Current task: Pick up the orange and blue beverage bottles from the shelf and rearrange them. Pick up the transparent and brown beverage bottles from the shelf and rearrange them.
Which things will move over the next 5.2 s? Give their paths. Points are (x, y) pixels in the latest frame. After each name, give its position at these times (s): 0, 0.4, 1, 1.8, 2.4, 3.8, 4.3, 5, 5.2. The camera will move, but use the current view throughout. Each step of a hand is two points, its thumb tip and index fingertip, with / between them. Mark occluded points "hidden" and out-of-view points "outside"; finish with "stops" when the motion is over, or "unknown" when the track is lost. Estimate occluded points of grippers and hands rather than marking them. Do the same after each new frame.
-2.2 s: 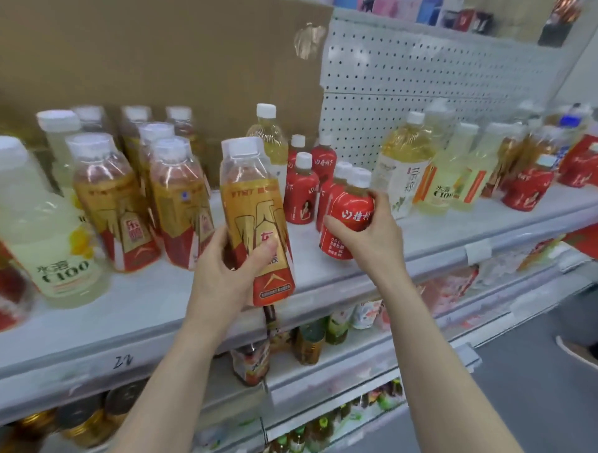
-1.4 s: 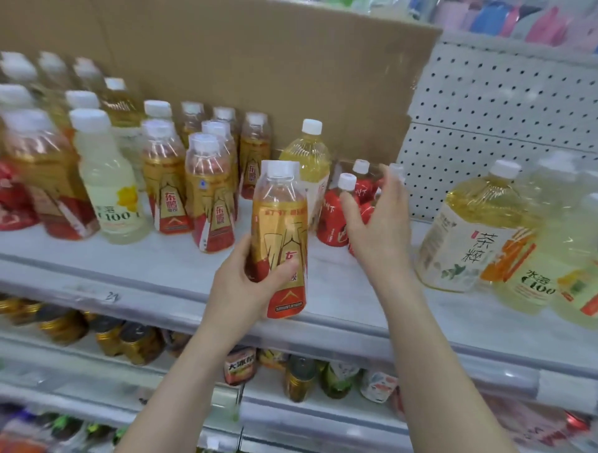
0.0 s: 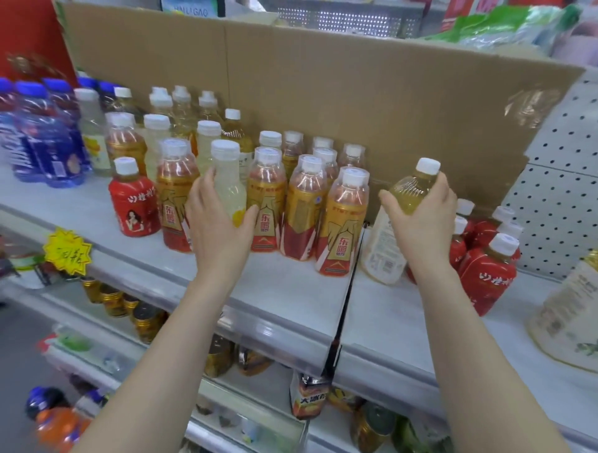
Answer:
pale C100 lemon drink bottle: (227, 191) (232, 206) (289, 235) (402, 327) outside outside outside outside outside
large tea bottle with white label: (400, 222) (397, 241) (398, 253) outside hidden outside hidden outside outside
left hand: (253, 205)/(211, 169) (252, 222)/(217, 179) (306, 272)/(290, 227) (439, 368)/(422, 325) unknown
right hand: (383, 193)/(438, 172) (388, 219)/(411, 183) (375, 259)/(420, 239) outside unknown

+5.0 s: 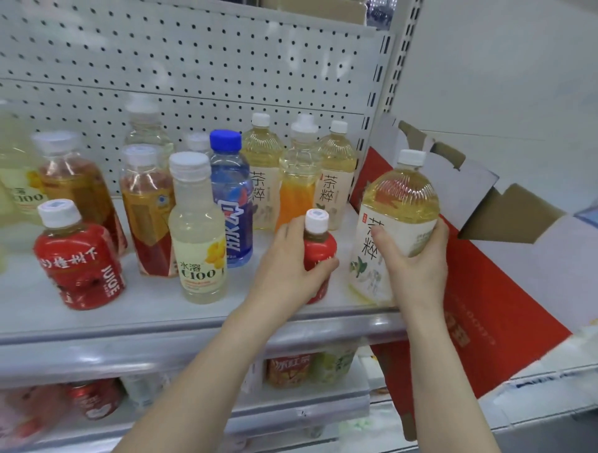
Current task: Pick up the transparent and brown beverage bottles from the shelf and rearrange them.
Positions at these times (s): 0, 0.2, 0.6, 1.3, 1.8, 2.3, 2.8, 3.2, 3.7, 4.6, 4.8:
pale C100 lemon drink bottle: (197, 231) (197, 231) (197, 231) (198, 228) outside outside outside stops
large tea bottle with white label: (394, 231) (353, 210) (343, 201) (333, 208) stops
small red juice bottle: (318, 257) (291, 264) (277, 267) (130, 315) outside outside outside outside hidden outside outside
small red juice bottle: (79, 259) (79, 259) (79, 259) (79, 259) (79, 259) (79, 259) (74, 255) outside outside outside outside
left hand: (336, 260)/(313, 218) (313, 270)/(289, 220) (300, 276)/(271, 226) (162, 318)/(117, 261) outside outside outside outside unknown
right hand: (373, 227)/(415, 207) (335, 212)/(373, 188) (338, 206)/(360, 173) (161, 229)/(186, 193) outside outside (16, 252)/(91, 208) outside unknown

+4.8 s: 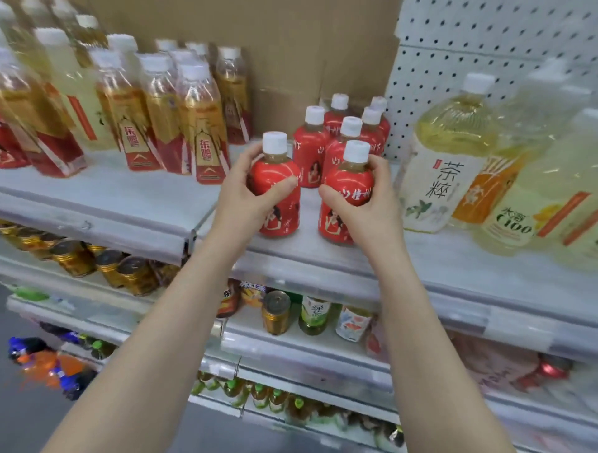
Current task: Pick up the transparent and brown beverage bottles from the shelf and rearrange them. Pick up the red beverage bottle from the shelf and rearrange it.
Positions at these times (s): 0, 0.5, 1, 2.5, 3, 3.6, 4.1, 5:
small red juice bottle: (275, 187) (288, 171) (289, 171) hidden hidden (288, 169) stops
small red juice bottle: (347, 194) (339, 184) stops
gold and red energy drink bottle: outside outside outside outside outside (555, 451) outside outside
gold and red energy drink bottle: outside outside outside outside outside outside (248, 427) (103, 139)
left hand: (296, 179)/(273, 142) (301, 168)/(290, 128) (289, 183)/(276, 138) outside outside outside/(496, 399) outside outside
right hand: (319, 186)/(356, 156) (323, 180)/(365, 151) (383, 192)/(402, 165) outside outside outside (219, 445)/(237, 357) (73, 124)/(120, 113)

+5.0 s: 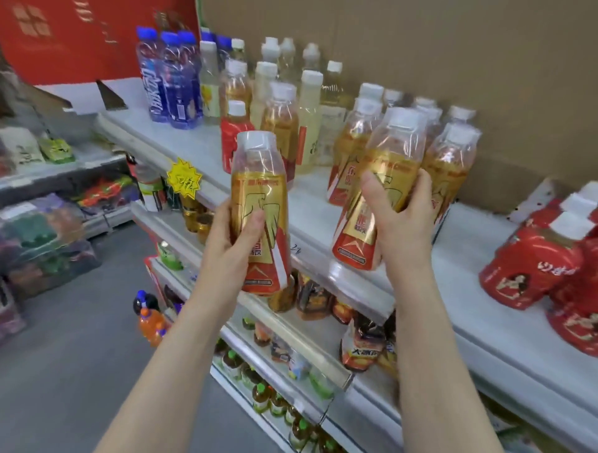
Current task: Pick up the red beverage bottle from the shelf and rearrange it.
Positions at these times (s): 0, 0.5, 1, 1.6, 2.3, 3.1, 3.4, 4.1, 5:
gold and red energy drink bottle: (259, 213) (248, 165) (266, 168) (354, 173) (376, 176) (429, 195) (432, 202) (438, 203) (438, 203)
gold and red energy drink bottle: (378, 190) (342, 169) (346, 166) (384, 179) stops
gold and red energy drink bottle: (280, 126) (280, 126) (280, 126) (280, 126) (265, 136) (337, 159) (336, 155) (321, 139) (321, 139)
pale C100 lemon drink bottle: hidden (345, 112) (345, 112) (345, 112) (345, 112) (345, 112) (345, 112) (347, 141) (270, 133)
left hand: (260, 214)/(254, 196) (249, 164)/(254, 150) (264, 167)/(274, 148) (288, 140)/(277, 103) (280, 146)/(270, 109) (350, 177)/(337, 127) (346, 175)/(338, 125) (239, 140)/(241, 102) (225, 122)/(230, 96)
right hand: (366, 173)/(391, 166) (321, 160)/(363, 148) (318, 154)/(362, 145) (356, 131)/(411, 97) (380, 137)/(433, 112) (425, 152)/(458, 142) (429, 160)/(459, 152) (355, 101)/(371, 88) (262, 89)/(273, 88)

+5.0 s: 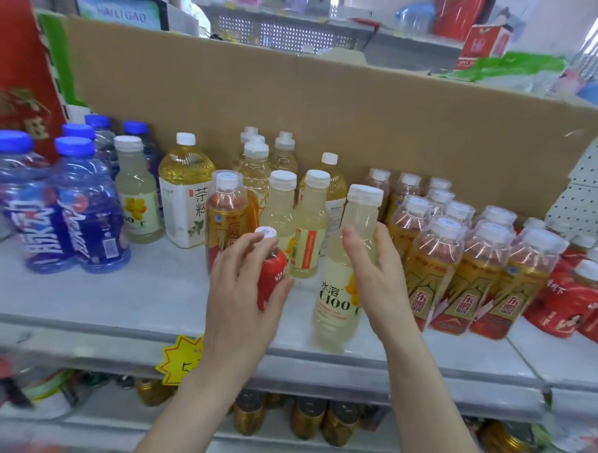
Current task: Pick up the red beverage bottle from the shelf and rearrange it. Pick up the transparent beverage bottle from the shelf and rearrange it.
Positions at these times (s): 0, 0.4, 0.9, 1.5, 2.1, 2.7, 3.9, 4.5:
pale C100 lemon drink bottle: (346, 266) (279, 257) (228, 267) (244, 279) (491, 387) outside outside outside
pale C100 lemon drink bottle: (308, 224) (308, 224) (330, 247) (365, 281) outside outside outside outside
left hand: (290, 275)/(275, 235) (300, 301)/(273, 254) (248, 299)/(237, 280) (247, 306)/(250, 281) (564, 444)/(496, 379) outside outside outside
right hand: (347, 226)/(346, 217) (336, 194)/(331, 188) (330, 231)/(338, 212) (346, 274)/(375, 255) outside outside outside outside

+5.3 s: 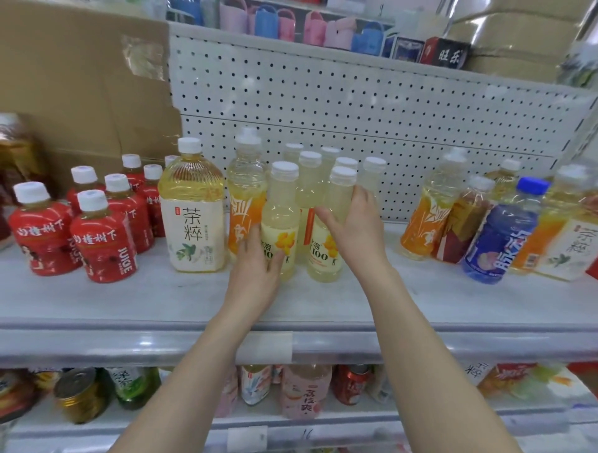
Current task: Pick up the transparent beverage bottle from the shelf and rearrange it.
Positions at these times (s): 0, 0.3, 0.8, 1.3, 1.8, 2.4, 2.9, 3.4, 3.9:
pale C100 lemon drink bottle: (332, 226) (336, 215) stops
orange sports drink bottle: (246, 196) (246, 196) (238, 205) (219, 234) (232, 234) (323, 234) (326, 231) (315, 237) (62, 338)
orange sports drink bottle: (434, 205) (434, 205) (434, 205) (434, 205) (434, 205) (433, 207) (412, 215) (394, 229) (241, 283)
left hand: (282, 248)/(265, 220) (265, 254)/(256, 220) (204, 217)/(165, 158) (198, 215)/(158, 157) (198, 234)/(180, 201) (337, 269)/(313, 236) (349, 265)/(328, 235) (344, 262)/(307, 230) (77, 356)/(65, 329)
right hand: (316, 206)/(342, 191) (327, 196)/(358, 180) (232, 146)/(248, 130) (221, 164)/(254, 156) (236, 176)/(268, 179) (437, 196)/(462, 183) (409, 194)/(444, 179) (384, 233)/(405, 219) (195, 304)/(226, 273)

